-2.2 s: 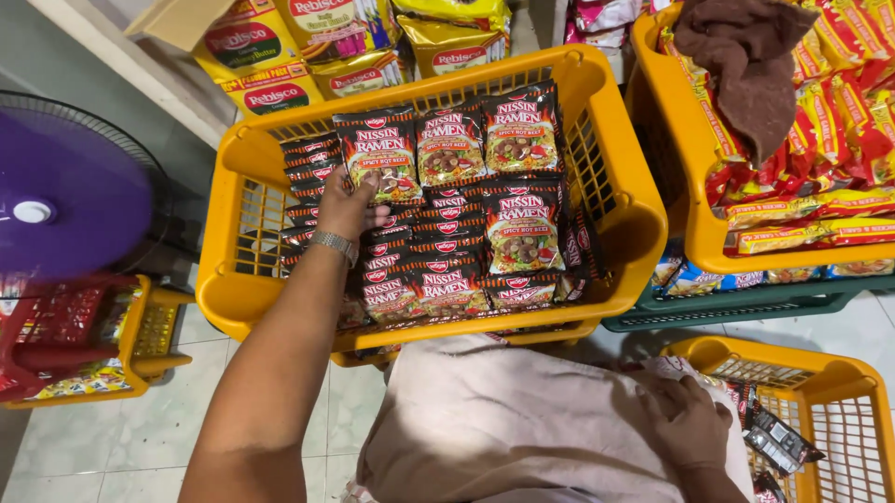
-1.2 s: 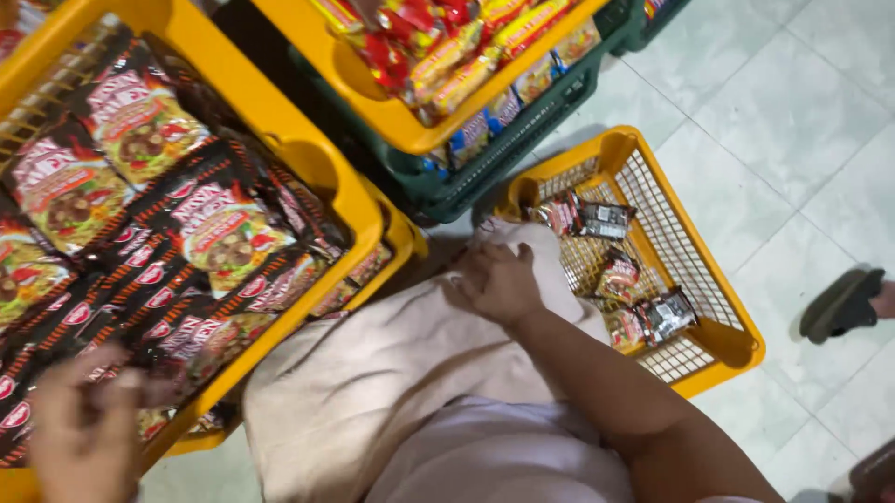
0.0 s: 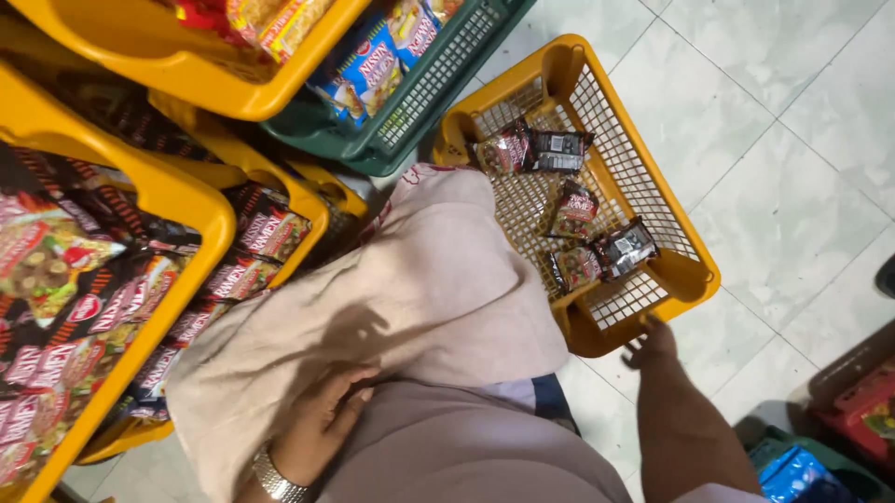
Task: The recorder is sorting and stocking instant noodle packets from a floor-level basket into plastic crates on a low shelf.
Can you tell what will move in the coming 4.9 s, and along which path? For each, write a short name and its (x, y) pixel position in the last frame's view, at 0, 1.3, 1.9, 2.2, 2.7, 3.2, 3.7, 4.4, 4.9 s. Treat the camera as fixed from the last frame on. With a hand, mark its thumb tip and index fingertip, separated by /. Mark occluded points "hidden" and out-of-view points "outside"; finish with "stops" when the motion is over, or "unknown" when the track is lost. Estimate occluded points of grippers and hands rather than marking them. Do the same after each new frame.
yellow plastic basket with a few noodle packets: (580, 198) (626, 175) (614, 185) (593, 192) (579, 208) (544, 234) (562, 213) (556, 210) (565, 174)
left hand: (363, 391)/(367, 368) (346, 404)/(351, 385) (342, 403)/(346, 385) (341, 403)/(346, 384) (341, 407)/(344, 387) (323, 419)/(328, 400) (342, 406)/(347, 386) (349, 397)/(352, 378) (347, 357)/(351, 342)
right hand: (640, 307)/(631, 317) (740, 214)/(748, 214) (710, 256)/(698, 253) (670, 278)/(656, 275) (619, 306)/(623, 307) (579, 344)/(580, 342) (599, 302)/(612, 298) (623, 228)/(652, 206) (565, 195)/(582, 168)

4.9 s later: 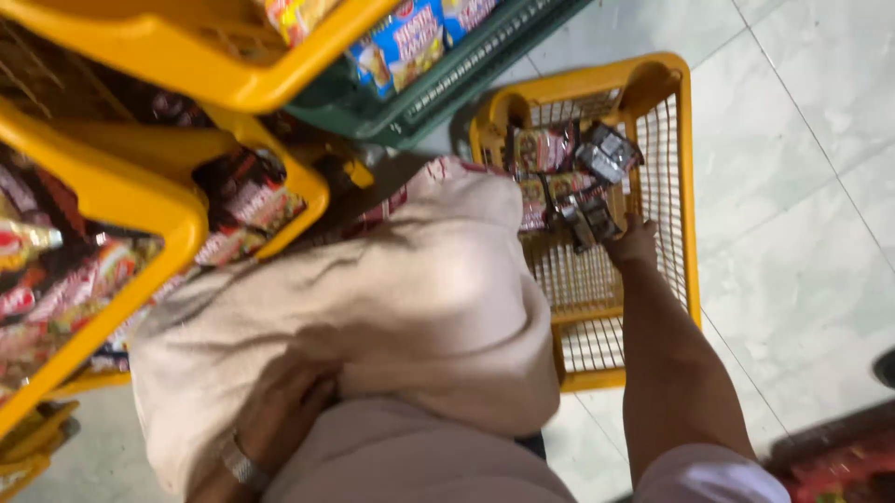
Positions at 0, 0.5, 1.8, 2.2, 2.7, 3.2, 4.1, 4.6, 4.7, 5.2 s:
black Nissin Ramen spicy beef packet: (587, 219) (608, 231) (426, 424) (269, 459) outside outside (6, 450) outside outside outside
left hand: (327, 386)/(335, 368) (345, 396)/(355, 378) (331, 442)/(340, 399) outside/(272, 467) outside/(226, 486) outside/(198, 480) (21, 455)/outside outside outside outside
right hand: (602, 237)/(629, 211) (565, 232)/(575, 208) (516, 383)/(501, 373) (297, 463)/(292, 430) outside outside/(242, 456) (436, 317)/(454, 261) (459, 291)/(469, 242) (454, 282)/(471, 231) (464, 279)/(478, 232)

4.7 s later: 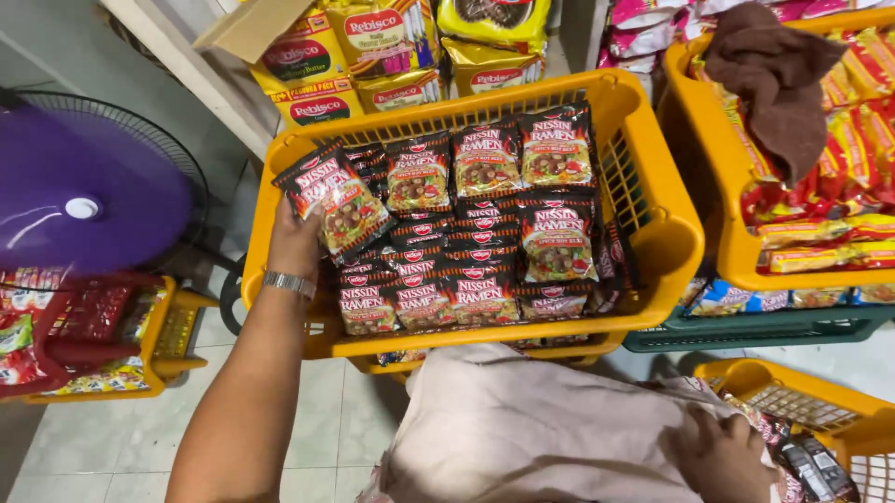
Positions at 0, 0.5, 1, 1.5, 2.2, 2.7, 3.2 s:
black Nissin Ramen spicy beef packet: (333, 201) (348, 183) (354, 185) (361, 186) hidden hidden hidden
left hand: (321, 208)/(311, 187) (330, 180)/(331, 163) (336, 187)/(320, 159) (362, 225)/(360, 203) (574, 487)/(595, 480) (607, 496)/(618, 487) (589, 491)/(593, 481)
right hand: (661, 437)/(691, 406) (660, 441)/(687, 411) (660, 436)/(687, 412) (654, 438)/(679, 409) (711, 445)/(728, 443) (680, 497)/outside (648, 453)/(641, 456)

